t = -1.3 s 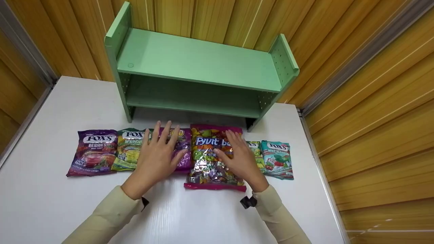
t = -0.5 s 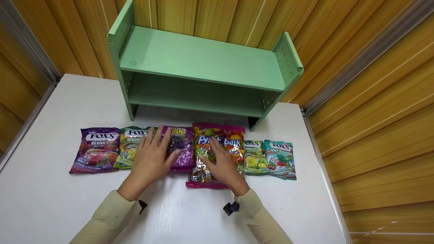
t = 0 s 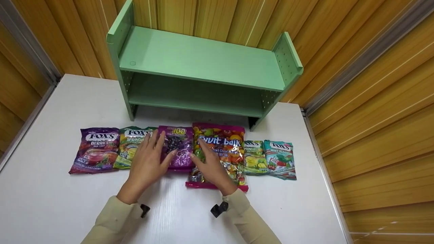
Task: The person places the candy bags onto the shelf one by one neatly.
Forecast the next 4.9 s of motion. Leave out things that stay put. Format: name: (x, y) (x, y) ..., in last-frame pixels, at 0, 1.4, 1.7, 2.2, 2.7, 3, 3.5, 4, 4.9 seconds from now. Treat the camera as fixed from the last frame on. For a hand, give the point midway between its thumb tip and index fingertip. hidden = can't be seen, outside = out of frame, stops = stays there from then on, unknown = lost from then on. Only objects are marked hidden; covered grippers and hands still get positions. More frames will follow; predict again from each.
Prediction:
purple grape candy bag: (176, 147) (175, 147) (175, 146) (175, 147) (174, 147) (175, 147) (175, 146) (176, 144) (182, 140)
left hand: (173, 144) (164, 148) (165, 149) (165, 151) (165, 153) (165, 154) (165, 153) (168, 152) (174, 150)
right hand: (199, 148) (193, 151) (194, 151) (192, 152) (191, 154) (191, 154) (192, 153) (194, 152) (200, 149)

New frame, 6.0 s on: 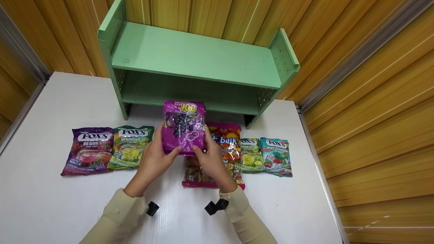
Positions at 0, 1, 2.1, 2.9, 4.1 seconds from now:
purple grape candy bag: (184, 127) (189, 120) (193, 111) (193, 107) (195, 102)
left hand: (176, 137) (181, 127) (187, 121) (186, 115) (187, 109)
right hand: (204, 136) (208, 128) (212, 117) stops

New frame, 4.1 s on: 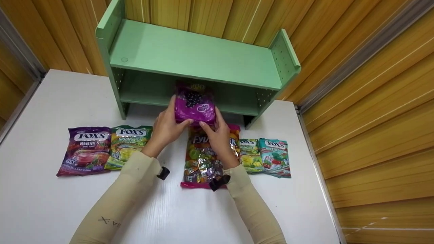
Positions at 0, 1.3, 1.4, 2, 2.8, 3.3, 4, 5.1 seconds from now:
purple grape candy bag: (195, 102) (196, 100) (196, 98) (195, 95) stops
left hand: (187, 109) (188, 111) (188, 110) (188, 105) (188, 103) (188, 103) (188, 100) (178, 109)
right hand: (213, 116) (212, 109) (212, 109) (212, 104) (211, 104) (211, 103) (213, 102) (213, 115)

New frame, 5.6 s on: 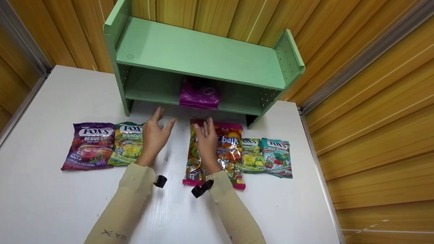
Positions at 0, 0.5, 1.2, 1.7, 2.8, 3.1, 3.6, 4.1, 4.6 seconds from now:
green Fox's Spring Tea candy bag: (132, 144) (132, 144) (132, 144) (134, 144) (149, 142) stops
left hand: (171, 116) (162, 123) (145, 131) (135, 137) (146, 140) (143, 142) (135, 146) (138, 146) (141, 147)
right hand: (208, 123) (187, 132) (172, 142) (164, 149) (168, 150) stops

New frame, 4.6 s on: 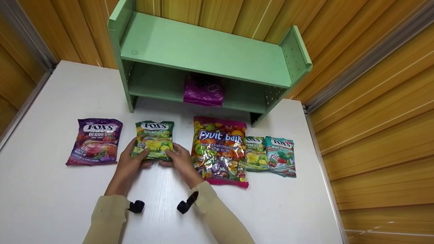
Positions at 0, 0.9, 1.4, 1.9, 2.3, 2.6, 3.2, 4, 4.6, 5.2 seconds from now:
green Fox's Spring Tea candy bag: (154, 140) (154, 140) (154, 136) (154, 129) (154, 124) (155, 120) (158, 115) (158, 109) (157, 106) (157, 103)
left hand: (145, 143) (148, 148) (148, 145) (147, 138) (147, 133) (148, 130) (151, 123) (154, 122) (153, 118) (151, 115)
right hand: (171, 148) (170, 149) (171, 145) (172, 138) (173, 134) (175, 131) (178, 125) (178, 123) (180, 122) (182, 122)

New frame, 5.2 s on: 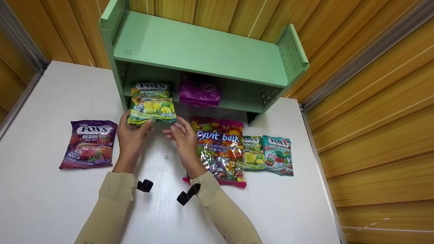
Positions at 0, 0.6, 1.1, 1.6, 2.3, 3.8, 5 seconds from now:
green Fox's Spring Tea candy bag: (152, 104) (151, 102) (149, 100) (149, 98) (151, 92) (152, 84) (151, 82)
left hand: (146, 116) (139, 117) (136, 115) (139, 114) (142, 114) (143, 104) (139, 100)
right hand: (178, 123) (175, 125) (172, 127) (171, 124) (173, 118) (173, 108) (171, 106)

